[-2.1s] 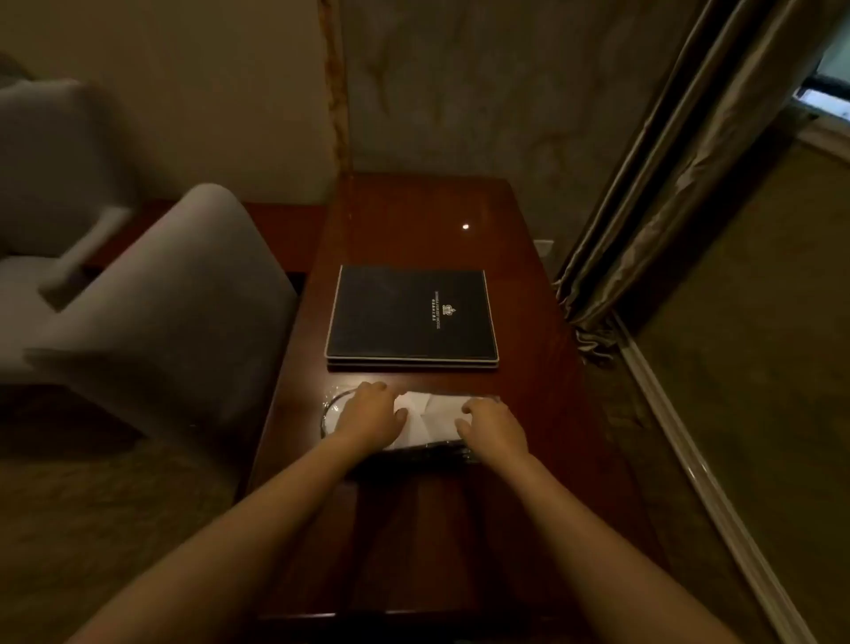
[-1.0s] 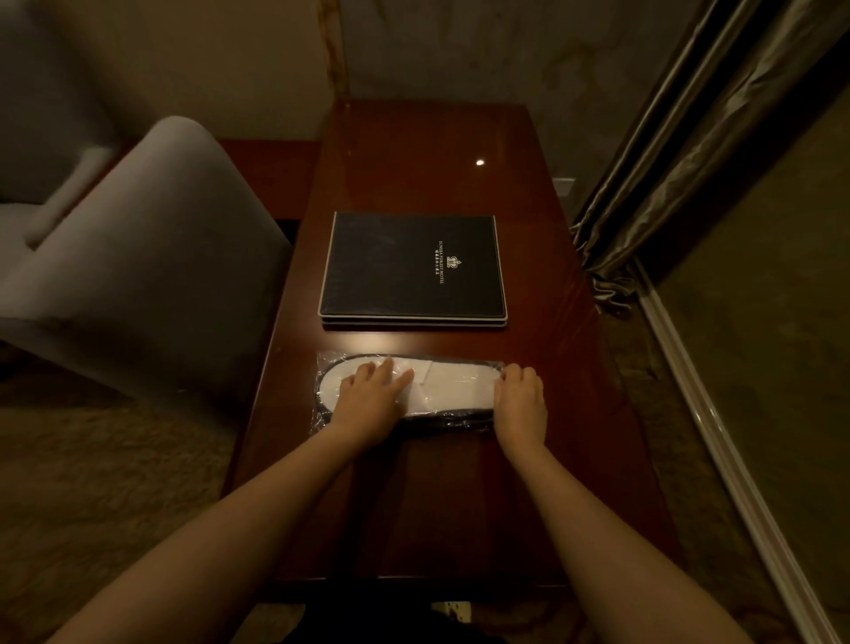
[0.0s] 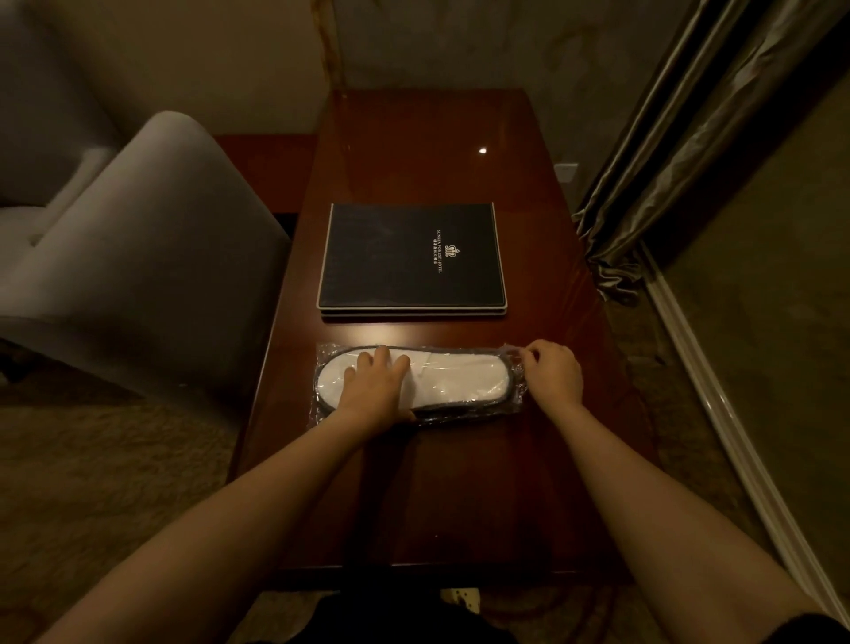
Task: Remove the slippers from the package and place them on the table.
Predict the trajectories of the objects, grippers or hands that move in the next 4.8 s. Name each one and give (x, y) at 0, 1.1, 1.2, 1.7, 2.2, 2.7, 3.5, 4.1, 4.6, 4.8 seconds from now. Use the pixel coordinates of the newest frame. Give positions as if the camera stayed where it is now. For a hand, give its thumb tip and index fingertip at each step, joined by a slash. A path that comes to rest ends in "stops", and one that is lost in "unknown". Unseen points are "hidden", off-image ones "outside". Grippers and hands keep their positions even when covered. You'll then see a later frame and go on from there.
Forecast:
white slipper with dark trim: (414, 378) (411, 387) (416, 385) (433, 340) (446, 320) (484, 227) (419, 256) (410, 259) (409, 268) (409, 268)
clear plastic wrapper: (417, 382) (410, 385) (411, 383) (357, 329) (348, 307) (338, 288) (359, 327) (326, 322) stops
left hand: (414, 420)/(401, 366) (413, 429)/(406, 343) (419, 425)/(415, 337) (364, 379)/(345, 286) (352, 358)/(339, 279) (354, 322)/(336, 259) (408, 329)/(389, 288) (441, 388)/(435, 327) (436, 428)/(433, 348) (443, 424)/(431, 343)
right hand: (527, 345)/(527, 352) (483, 367)/(497, 347) (467, 366)/(476, 340) (485, 291)/(491, 278) (490, 277)/(485, 267) (546, 224)/(548, 215) (462, 281)/(465, 275) (455, 290)/(468, 279) (488, 377)/(508, 362) (487, 380)/(506, 353)

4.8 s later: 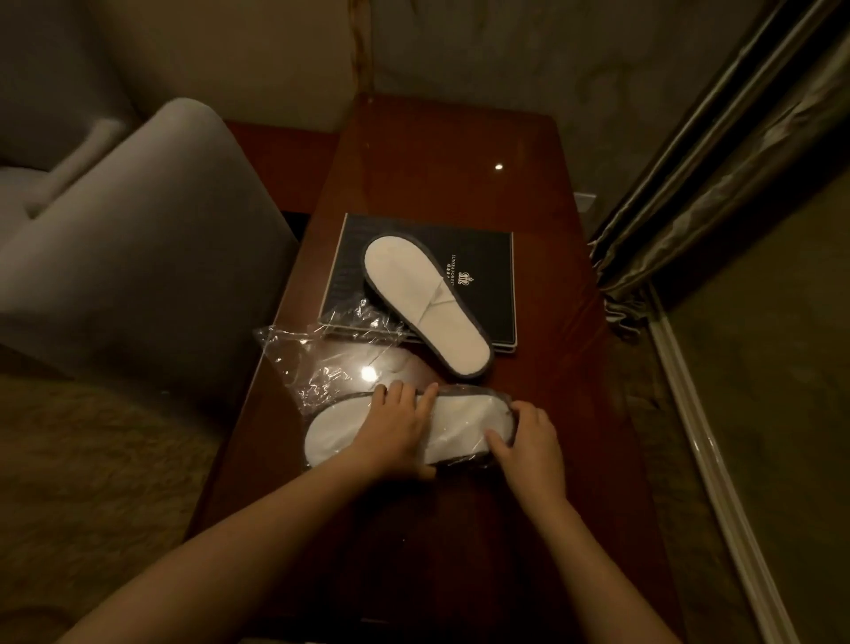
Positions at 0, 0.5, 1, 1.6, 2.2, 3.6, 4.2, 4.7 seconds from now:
white slipper with dark trim: (426, 304) (426, 304) (426, 304) (426, 304) (426, 304) (426, 304) (434, 301) (479, 263)
stacked pair of white slippers: (410, 428) (405, 396) (376, 396) (402, 397) (431, 417) (510, 276) (532, 309) (566, 246)
clear plastic wrapper: (413, 430) (415, 397) (380, 403) (372, 413) (353, 411) (346, 431) stops
left hand: (437, 469)/(434, 378) (430, 445)/(405, 341) (403, 451)/(372, 340) (385, 465)/(348, 342) (372, 454)/(361, 344) (443, 363)/(438, 340) (449, 332)/(435, 341) (482, 309)/(472, 292)
right hand: (489, 427)/(512, 399) (551, 359)/(545, 355) (489, 338)/(480, 331) (484, 337)/(472, 322) (457, 391)/(451, 371) (539, 302)/(542, 303) (559, 331)/(561, 332) (593, 277)/(597, 275)

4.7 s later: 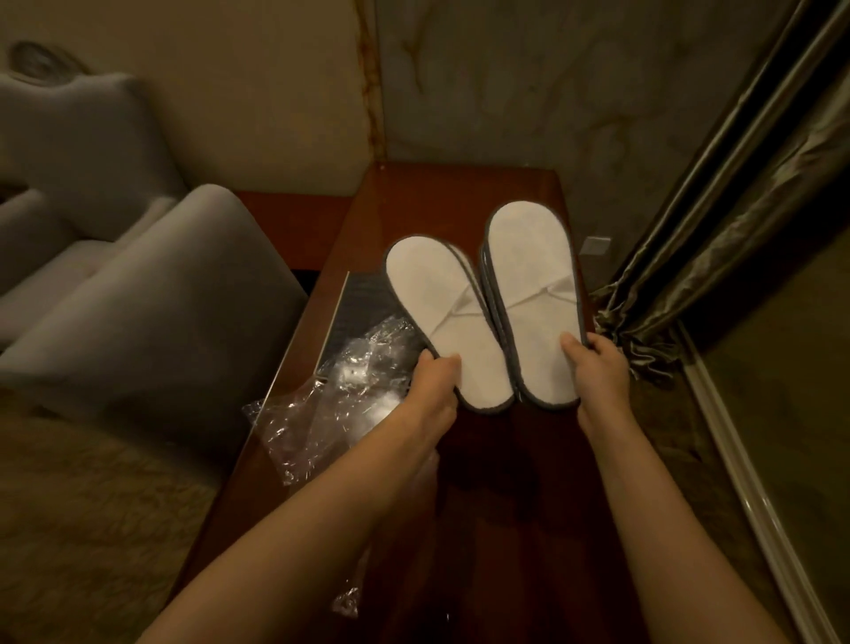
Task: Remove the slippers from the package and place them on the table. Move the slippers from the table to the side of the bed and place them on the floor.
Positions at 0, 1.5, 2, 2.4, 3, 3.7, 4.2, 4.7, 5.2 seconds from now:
white slipper with dark trim: (450, 320) outside outside outside outside outside outside outside outside
stacked pair of white slippers: (535, 301) outside outside outside outside outside outside outside outside
left hand: (457, 363)/(450, 346) outside outside outside outside outside outside outside outside
right hand: (563, 331)/(569, 329) outside outside outside outside outside outside outside outside

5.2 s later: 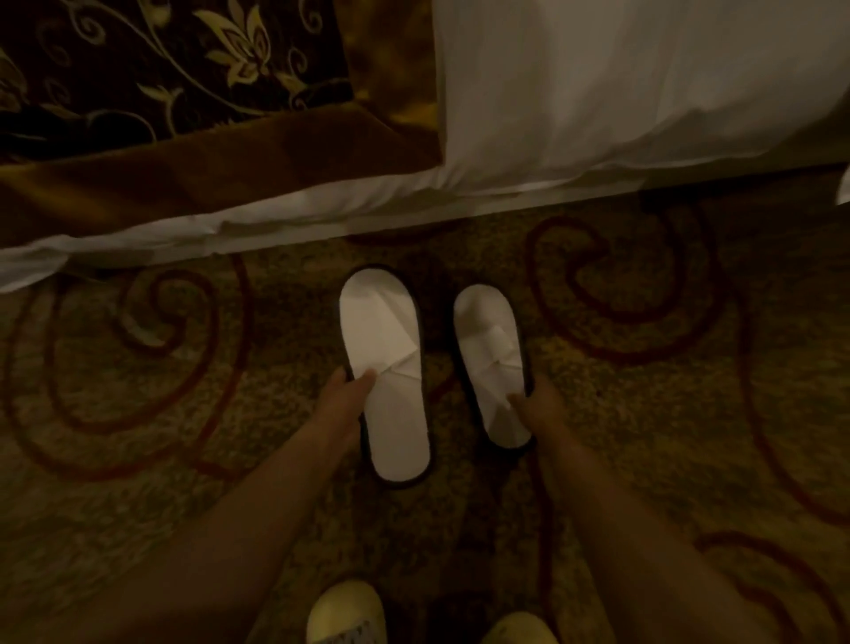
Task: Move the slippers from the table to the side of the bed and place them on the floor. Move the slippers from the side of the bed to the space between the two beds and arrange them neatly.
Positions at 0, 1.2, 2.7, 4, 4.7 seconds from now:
white slipper with dark trim: (388, 374) hidden hidden hidden outside

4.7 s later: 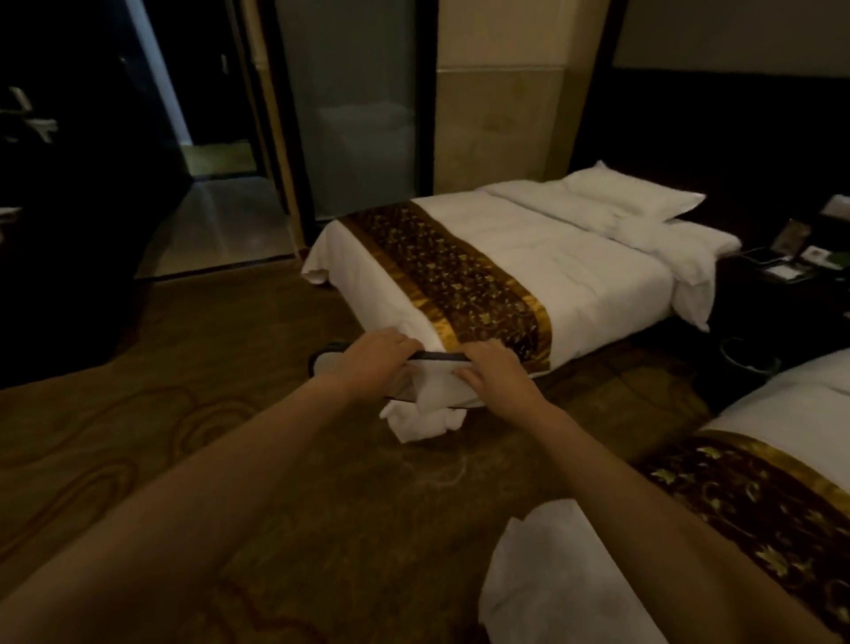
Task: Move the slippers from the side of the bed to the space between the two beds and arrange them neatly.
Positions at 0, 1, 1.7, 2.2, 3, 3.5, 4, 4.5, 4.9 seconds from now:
white slipper with dark trim: (417, 376) (586, 253) (642, 287) (624, 378) (628, 396) (629, 412) stops
white slipper with dark trim: hidden hidden hidden hidden (621, 390) (605, 404) (602, 403) (612, 407) (605, 426)
left hand: (417, 361)/(423, 347) (586, 251)/(588, 252) (644, 286)/(649, 288) (627, 376)/(632, 376) (629, 388)/(629, 391) (603, 396)/(605, 397) (600, 395)/(598, 395) (615, 388)/(607, 389) (596, 404)/(599, 403)
right hand: (457, 364)/(454, 356) (618, 260)/(622, 262) (671, 296)/(673, 296) (647, 389)/(650, 389) (637, 394)/(645, 399) (639, 407)/(645, 407) (626, 403)/(639, 403) (616, 408)/(616, 408) (617, 428)/(617, 432)

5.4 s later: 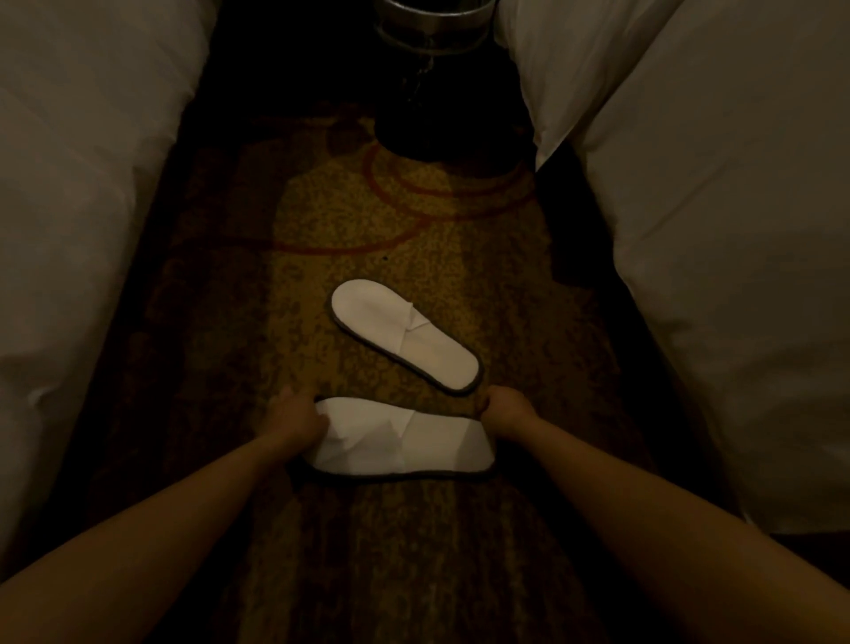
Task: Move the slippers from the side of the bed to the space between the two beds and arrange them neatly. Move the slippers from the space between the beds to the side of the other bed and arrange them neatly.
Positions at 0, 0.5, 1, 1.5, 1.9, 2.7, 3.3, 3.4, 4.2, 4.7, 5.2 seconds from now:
white slipper with dark trim: (405, 335) (400, 326) (397, 312) (395, 308) (394, 309) (405, 307) (405, 307) (405, 307) hidden hidden hidden
left hand: (323, 411)/(312, 389) (335, 349)/(320, 337) (345, 315)/(323, 281) (340, 323)/(319, 300) (355, 340)/(337, 311) (391, 381)/(372, 359) outside unknown
right hand: (480, 407)/(480, 407) (470, 364)/(482, 356) (461, 343)/(476, 322) (464, 328)/(465, 311) (476, 334)/(472, 304) (444, 354)/(452, 338) (770, 20)/(765, 35) unknown

